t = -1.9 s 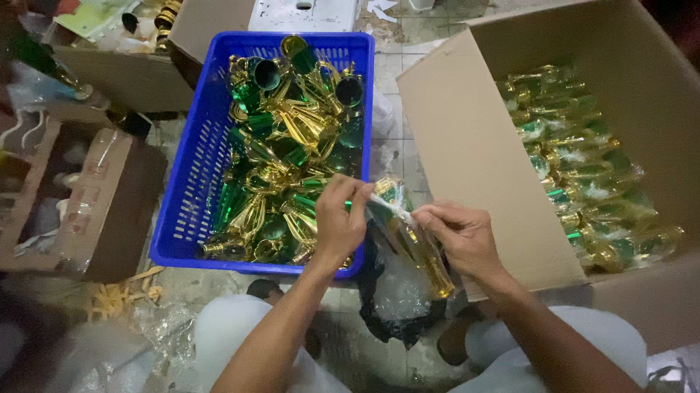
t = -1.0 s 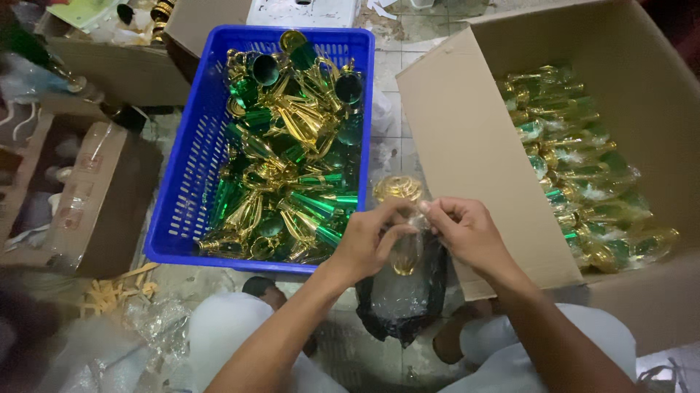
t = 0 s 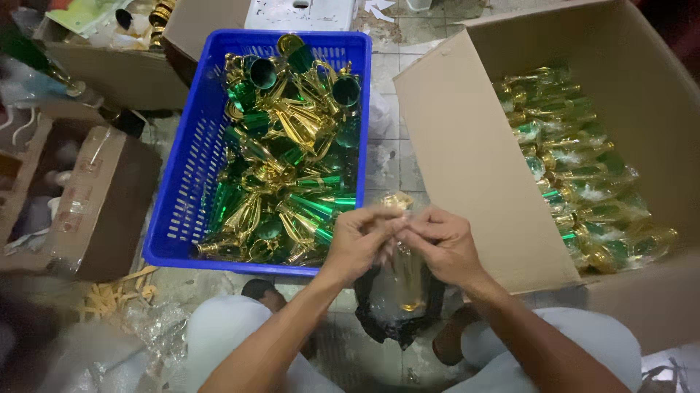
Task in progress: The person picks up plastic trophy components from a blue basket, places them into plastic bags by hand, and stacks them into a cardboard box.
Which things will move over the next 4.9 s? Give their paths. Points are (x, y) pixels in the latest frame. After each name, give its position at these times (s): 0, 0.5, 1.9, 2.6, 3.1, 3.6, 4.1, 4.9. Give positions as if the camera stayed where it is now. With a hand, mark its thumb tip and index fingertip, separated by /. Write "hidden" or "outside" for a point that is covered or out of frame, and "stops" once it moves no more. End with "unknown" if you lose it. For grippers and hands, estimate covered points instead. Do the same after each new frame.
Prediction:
bagged green and gold trophy: (405, 251) (411, 233) (398, 236) (404, 227) (403, 250) (408, 238) (396, 213) (402, 236)
left hand: (402, 229)/(404, 218) (401, 225)/(405, 216) (408, 227)/(406, 229) (397, 220)/(412, 218) (401, 226)/(405, 228) (405, 228)/(407, 231) (399, 214)/(401, 217) (398, 216)/(397, 220)
right hand: (398, 237)/(395, 228) (416, 214)/(409, 220) (401, 238)/(396, 222) (410, 234)/(404, 228) (411, 226)/(413, 226) (416, 229)/(417, 226) (412, 218)/(425, 206) (400, 217)/(399, 210)

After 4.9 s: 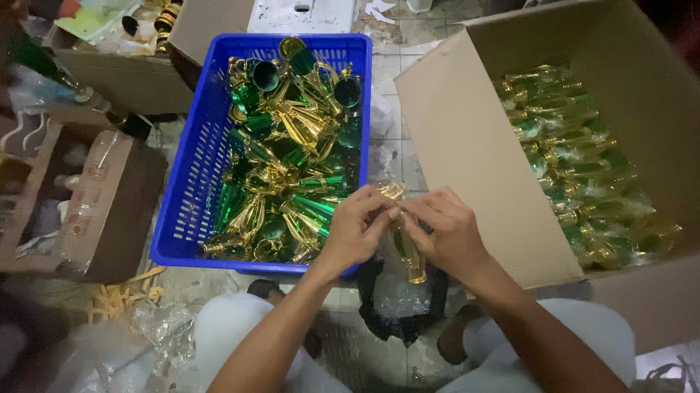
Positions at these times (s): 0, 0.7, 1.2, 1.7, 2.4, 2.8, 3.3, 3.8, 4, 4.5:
bagged green and gold trophy: (404, 234) (408, 232) (407, 235) (415, 242) (404, 228) (414, 237) (404, 234) (401, 227) (409, 210) (459, 245)
left hand: (399, 213)/(398, 217) (393, 207)/(392, 212) (396, 211)/(395, 220) (403, 215)/(400, 220) (392, 208)/(391, 219) (396, 211)/(395, 222) (395, 212)/(391, 220) (387, 199)/(382, 206) (384, 198)/(386, 207) (381, 193)/(384, 198)
right hand: (402, 215)/(400, 208) (412, 212)/(418, 203) (401, 218)/(401, 208) (411, 222)/(410, 227) (398, 225)/(403, 215) (395, 231)/(405, 225) (404, 222)/(409, 219) (402, 239)/(420, 241) (412, 238)/(426, 228) (432, 245)/(461, 177)

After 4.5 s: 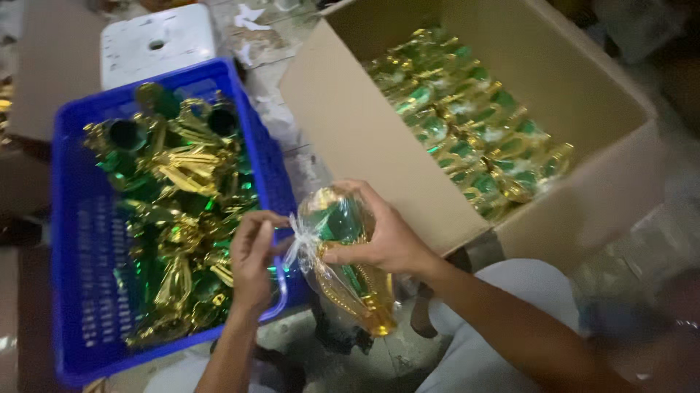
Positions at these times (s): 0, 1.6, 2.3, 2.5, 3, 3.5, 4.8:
bagged green and gold trophy: (348, 258) (561, 142) (545, 157) (543, 151) (530, 155) stops
left hand: (272, 225)/(280, 227) (301, 222)/(275, 220) (297, 225)/(280, 235) (301, 222)/(284, 233) (310, 225)/(293, 227) (282, 242)/(275, 239) (267, 259)/(257, 251)
right hand: (332, 261)/(341, 182) (552, 140)/(564, 127) (527, 180)/(528, 174) (517, 164)/(543, 147) (482, 180)/(490, 171) (341, 263)/(349, 257) (340, 257)/(349, 264)

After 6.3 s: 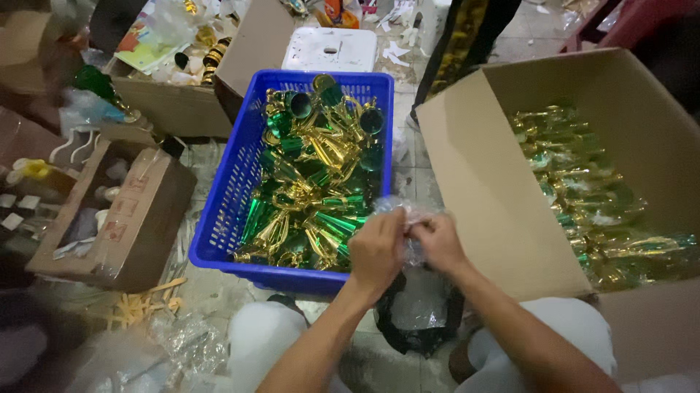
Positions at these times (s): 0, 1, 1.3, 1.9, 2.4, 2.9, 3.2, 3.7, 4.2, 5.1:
clear plastic bag: (405, 227) (457, 219) (441, 213) (452, 240) (390, 202) (363, 209) (359, 204) (212, 202) (201, 182) (210, 193)
left hand: (403, 228)/(402, 222) (470, 314)/(477, 308) (440, 281)/(447, 276) (438, 280)/(417, 270) (340, 206)/(346, 218) (306, 214)/(306, 223) (366, 259)/(335, 229) (171, 223)/(172, 219) (187, 198)/(193, 198) (185, 216)/(195, 208)
right hand: (407, 227)/(404, 234) (463, 193)/(451, 156) (423, 202)/(442, 166) (387, 247)/(447, 166) (378, 259)/(418, 166) (392, 212)/(397, 215) (367, 210)/(375, 230) (339, 214)/(347, 216) (366, 253)/(340, 257) (358, 225)/(342, 213)

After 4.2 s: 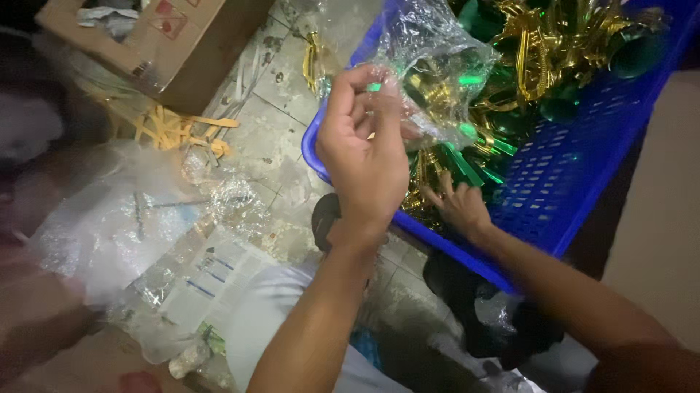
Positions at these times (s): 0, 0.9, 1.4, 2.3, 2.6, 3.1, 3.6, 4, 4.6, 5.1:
clear plastic bag: (429, 71) (411, 87) (481, 95) (452, 130) (430, 141) (409, 133) (370, 100) (331, 122) (362, 34) (400, 46)
green and gold trophy cup: hidden (470, 184) (522, 230) (484, 240) (476, 232) (470, 227) (401, 186) (417, 201) (443, 135) (464, 144)
left hand: (392, 89)/(389, 88) (355, 107)/(367, 96) (499, 157)/(494, 159) (458, 158)/(461, 176) (445, 156)/(444, 186) (418, 151)/(422, 175) (326, 130)/(350, 151) (321, 129)/(343, 167) (332, 71)/(361, 116) (357, 78)/(389, 116)
right hand: (459, 204)/(424, 191) (495, 186)/(482, 160) (567, 233)/(546, 216) (556, 264)/(527, 197) outside unknown

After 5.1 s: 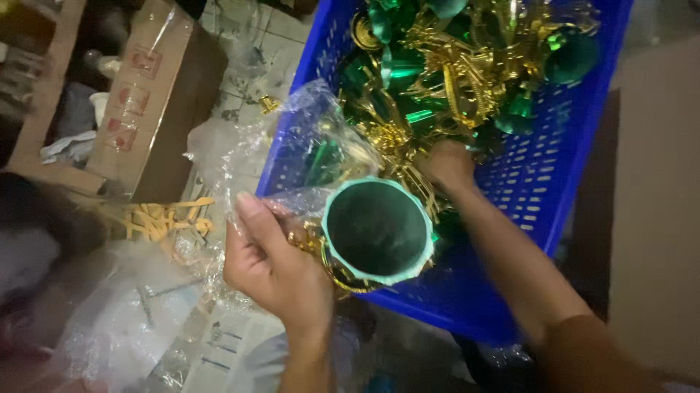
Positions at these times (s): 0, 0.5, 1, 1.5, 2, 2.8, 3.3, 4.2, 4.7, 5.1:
clear plastic bag: (279, 158) (270, 170) (260, 183) (261, 169) (277, 168) (531, 187) (562, 162) (534, 149) (541, 185) (533, 234)
green and gold trophy cup: (372, 234) (368, 246) (358, 261) (349, 259) (371, 259) (565, 299) (606, 277) (609, 261) outside outside
gold trophy lid: hidden hidden hidden hidden (425, 156) (635, 284) (686, 286) (690, 248) outside outside
left hand: (239, 207)/(290, 223) (234, 215)/(285, 230) (224, 229)/(276, 244) (221, 221)/(269, 239) (240, 216)/(292, 235) (540, 227)/(529, 249) (564, 195)/(555, 220) (540, 177)/(540, 212) (571, 215)/(559, 237) (649, 273)/(605, 288)
right hand: (415, 160)/(433, 178) (408, 151)/(412, 153) (398, 157)/(401, 162) (400, 169)/(404, 165) (431, 162)/(433, 165) (678, 287)/(617, 250) outside/(676, 246) (592, 306)/outside outside (662, 249)/outside

